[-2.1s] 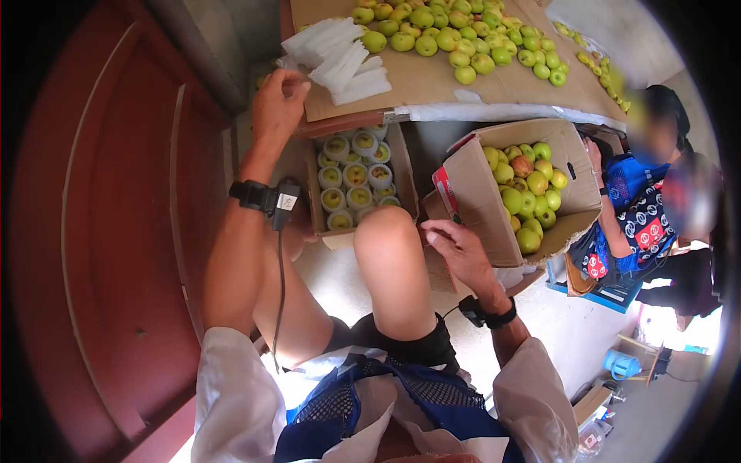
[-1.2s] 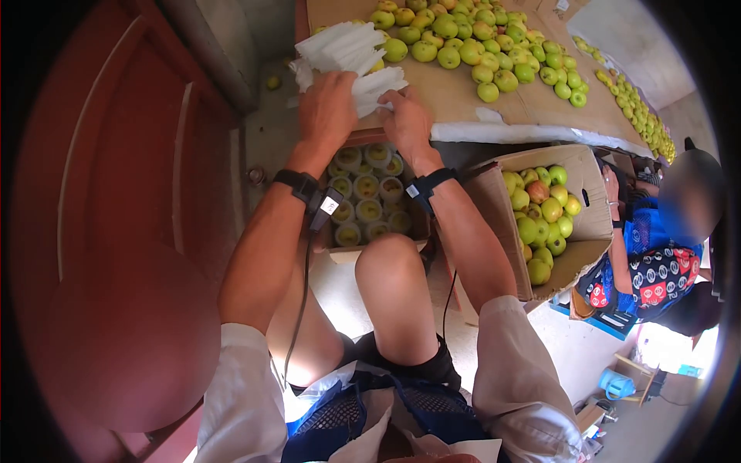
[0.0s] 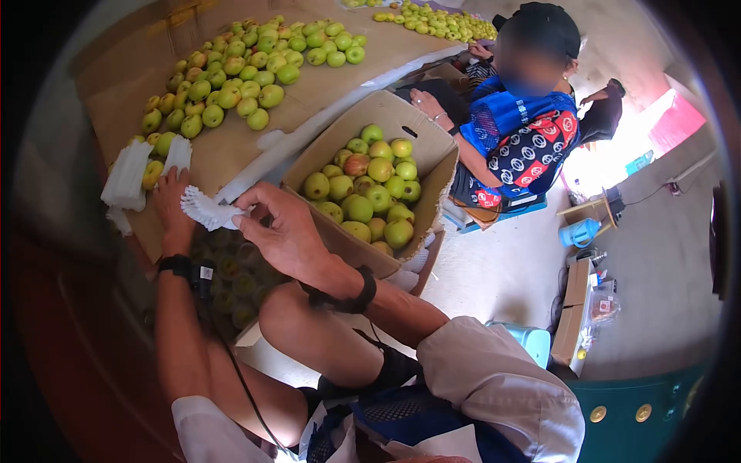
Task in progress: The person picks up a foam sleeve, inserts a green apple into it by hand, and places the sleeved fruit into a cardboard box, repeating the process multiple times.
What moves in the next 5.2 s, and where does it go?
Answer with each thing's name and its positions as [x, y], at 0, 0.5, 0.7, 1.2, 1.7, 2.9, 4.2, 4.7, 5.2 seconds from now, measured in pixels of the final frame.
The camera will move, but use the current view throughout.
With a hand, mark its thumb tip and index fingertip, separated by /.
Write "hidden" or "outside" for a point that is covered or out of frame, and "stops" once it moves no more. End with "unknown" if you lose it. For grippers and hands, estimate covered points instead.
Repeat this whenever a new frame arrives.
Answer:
white foam net sleeve: [212, 212] [242, 198] [252, 186] [251, 215] [243, 282] [235, 306] [229, 309] [228, 310] [238, 319]
left hand: [193, 189]/[184, 171] [191, 187]/[188, 169] [203, 174]/[204, 165] [241, 215]/[248, 196] [223, 275]/[230, 258] [245, 338]/[223, 315] [207, 316]/[217, 294] [218, 323]/[216, 310] [220, 321]/[224, 307]
right hand: [238, 220]/[243, 209] [261, 205]/[264, 199] [269, 184]/[270, 184] [267, 207]/[269, 204] [253, 261]/[252, 256] [252, 281]/[230, 273] [235, 277]/[233, 283] [231, 272]/[227, 278] [232, 287]/[228, 292]

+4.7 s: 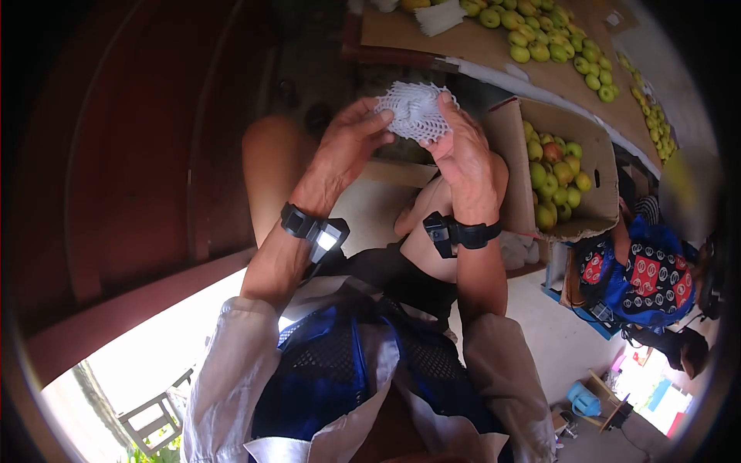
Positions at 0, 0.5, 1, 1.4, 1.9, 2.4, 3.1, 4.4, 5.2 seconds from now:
white foam net sleeve: [415, 112] [412, 126] [411, 131] [412, 130] [394, 128] [395, 124] [403, 150] [430, 75] [414, 17]
green apple: [536, 175] [536, 175] [536, 175] [536, 175] [536, 175] [536, 175] [536, 175] hidden [550, 162]
left hand: [386, 113]/[394, 106] [387, 115]/[400, 113] [389, 122]/[391, 114] [398, 133]/[394, 117] [380, 124]/[383, 108] [380, 132]/[384, 103] [374, 110]/[402, 118] [400, 53]/[422, 48] [389, 2]/outside
right hand: [446, 95]/[434, 96] [434, 104]/[424, 104] [423, 111]/[417, 115] [428, 109]/[426, 109] [405, 124]/[418, 108] [400, 128]/[402, 122] [420, 121]/[407, 116] [517, 87]/[502, 77] [554, 178]/[549, 148]

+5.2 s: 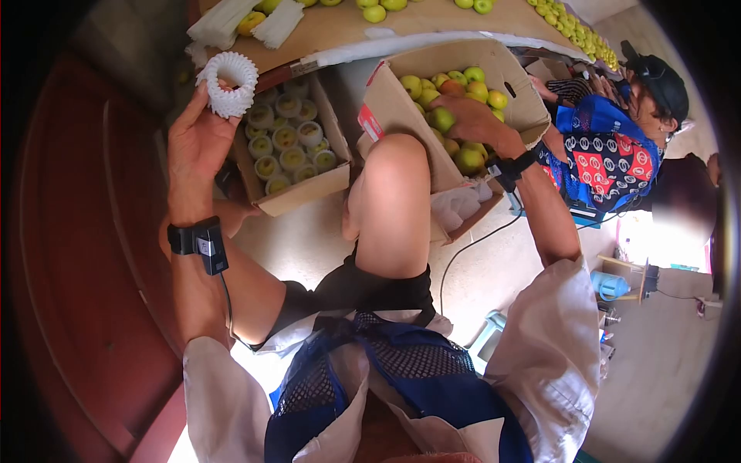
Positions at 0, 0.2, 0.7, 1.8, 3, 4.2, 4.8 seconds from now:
white foam net sleeve: [229, 83] [228, 78] [243, 60] [235, 58] [240, 122] [254, 117] [261, 115]
green apple: [441, 118] [452, 99] [360, 43] [288, 41] [267, 116] stops
left hand: [199, 90]/[211, 73] [197, 87]/[210, 69] [211, 59]/[231, 44] [223, 53]/[233, 44] [220, 120]/[241, 98] [236, 126]/[226, 98] [251, 129]/[232, 101]
right hand: [453, 130]/[434, 104] [459, 119]/[445, 84] [378, 53]/[352, 25] [306, 35]/[284, 33] [275, 133]/[261, 84] [265, 137]/[264, 81] [272, 131]/[271, 83]

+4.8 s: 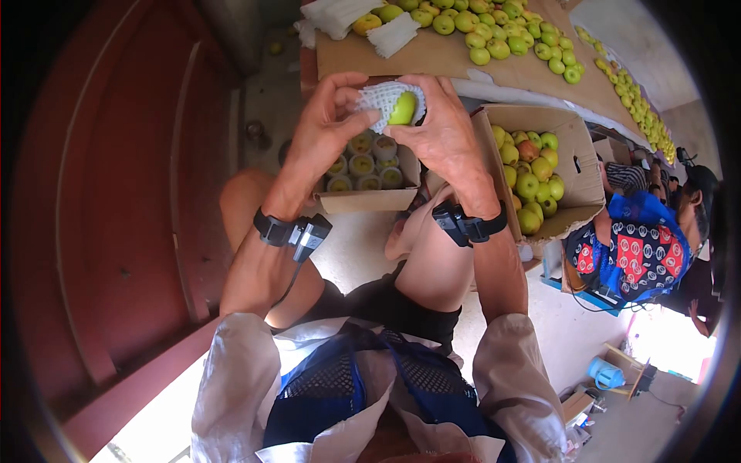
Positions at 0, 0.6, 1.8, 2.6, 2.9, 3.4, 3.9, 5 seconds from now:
white foam net sleeve: [388, 106] [374, 105] [367, 101] [346, 141] [341, 182] [382, 138] [398, 138] [344, 140]
green apple: [396, 106] [374, 106] [367, 101] [347, 141] [344, 183] [389, 138] [403, 136] [346, 140]
left hand: [377, 114]/[363, 82] [371, 107]/[356, 91] [352, 103]/[347, 80] [338, 143]/[332, 124] [342, 174]/[332, 152] [320, 133]/[315, 118] [286, 86]/[289, 78] [258, 89]/[265, 77]
right hand: [393, 126]/[407, 83] [385, 120]/[393, 81] [396, 114]/[394, 110] [350, 172]/[356, 112] [344, 195]/[343, 153] [389, 161]/[390, 116] [394, 150]/[402, 117] [341, 150]/[344, 128]

